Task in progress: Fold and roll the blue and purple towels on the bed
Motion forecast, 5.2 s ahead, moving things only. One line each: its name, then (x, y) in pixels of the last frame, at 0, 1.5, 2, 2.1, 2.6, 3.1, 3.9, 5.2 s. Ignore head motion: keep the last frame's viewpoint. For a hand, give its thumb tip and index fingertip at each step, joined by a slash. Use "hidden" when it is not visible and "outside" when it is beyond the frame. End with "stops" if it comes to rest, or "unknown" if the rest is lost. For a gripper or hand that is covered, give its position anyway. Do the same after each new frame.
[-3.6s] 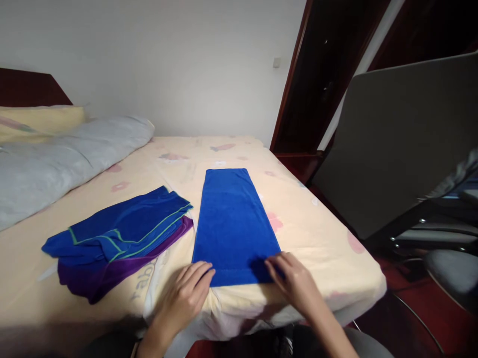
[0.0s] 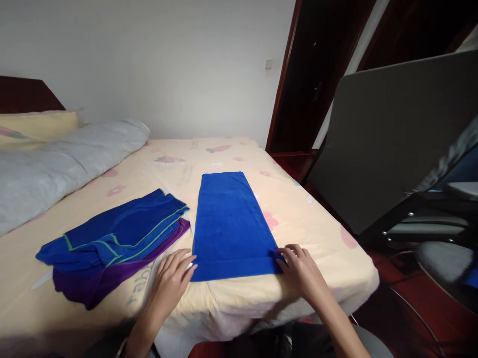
plain blue towel: (231, 225) (229, 223) (230, 216) (230, 216) (229, 215) (228, 216) (231, 226) (228, 217)
left hand: (194, 267)/(197, 257) (192, 273)/(201, 267) unknown
right hand: (279, 257)/(275, 251) (280, 266)/(266, 259) (275, 242)/(274, 238) (276, 243)/(274, 241) (274, 240)/(274, 247) (275, 240)/(273, 245) (282, 256)/(282, 253) (273, 239)/(271, 233)

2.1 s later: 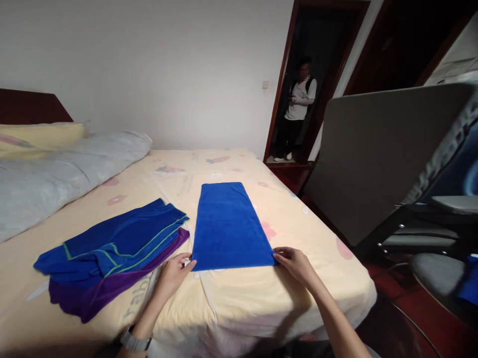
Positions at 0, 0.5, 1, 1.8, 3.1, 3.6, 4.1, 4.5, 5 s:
plain blue towel: (229, 226) (229, 225) (228, 226) (230, 236) (228, 227) (228, 227) (228, 227) (229, 227) (230, 232)
right hand: (274, 254)/(272, 252) (272, 251)/(273, 257) (274, 251)/(272, 256) (281, 266)/(280, 264) (272, 249)/(270, 243) (271, 250)/(269, 251) (269, 246)/(269, 252) (270, 244)/(271, 251) (276, 253)/(279, 260)

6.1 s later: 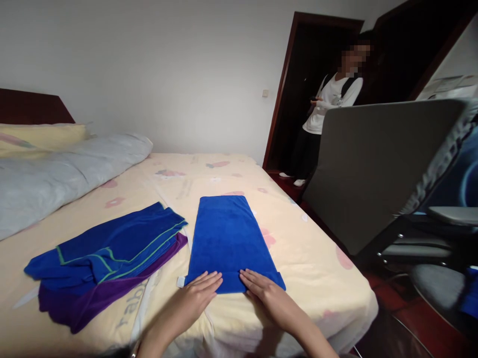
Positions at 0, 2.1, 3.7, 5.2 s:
plain blue towel: (230, 244) (228, 233) (229, 245) (229, 254)
left hand: (213, 296)/(228, 280) (196, 255)/(187, 260) (189, 286)/(199, 277) (185, 286)/(185, 275)
right hand: (248, 293)/(237, 275) (270, 249)/(269, 246) (276, 279)/(264, 274) (277, 272)/(281, 276)

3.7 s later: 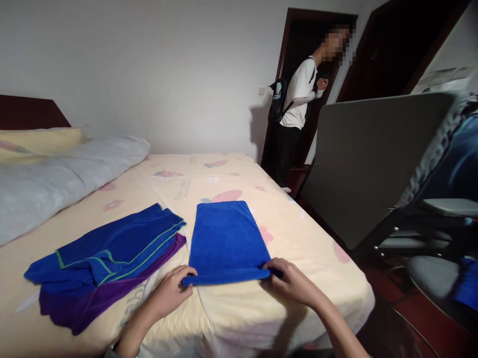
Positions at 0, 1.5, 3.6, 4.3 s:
plain blue towel: (227, 244) (227, 253) (226, 240) (230, 258)
left hand: (188, 285)/(198, 277) (184, 286)/(184, 275) (192, 251)/(187, 254) (191, 281)/(196, 275)
right hand: (273, 276)/(262, 271) (275, 269)/(279, 273) (266, 246)/(262, 242) (272, 265)/(267, 259)

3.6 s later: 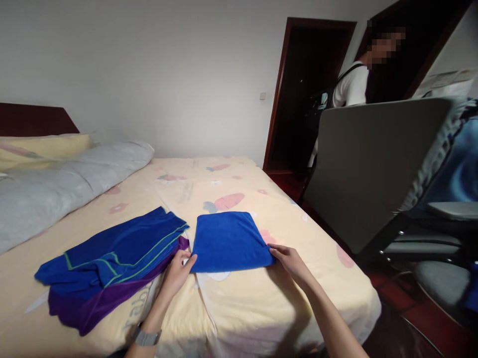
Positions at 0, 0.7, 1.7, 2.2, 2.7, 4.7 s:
plain blue towel: (229, 243) (233, 261) (231, 251) stops
left hand: (196, 254)/(191, 257) (195, 283)/(199, 277) (193, 269)/(197, 261) (198, 257)/(193, 262) (196, 252)/(188, 259) (198, 252)/(196, 255)
right hand: (269, 249)/(265, 245) (275, 269)/(270, 263) (273, 256)/(268, 249) (267, 248)/(264, 249) (269, 248)/(266, 243) (268, 247)/(267, 246)

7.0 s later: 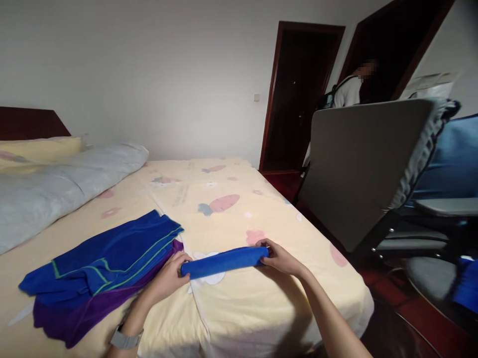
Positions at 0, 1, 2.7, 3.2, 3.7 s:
plain blue towel: (225, 262) (230, 273) hidden hidden hidden
left hand: (187, 273)/(194, 264) (183, 285)/(187, 280) (172, 269)/(174, 261) (128, 264)/(125, 258) (124, 261)/(121, 265)
right hand: (266, 260)/(257, 246) (279, 269)/(271, 261) unknown

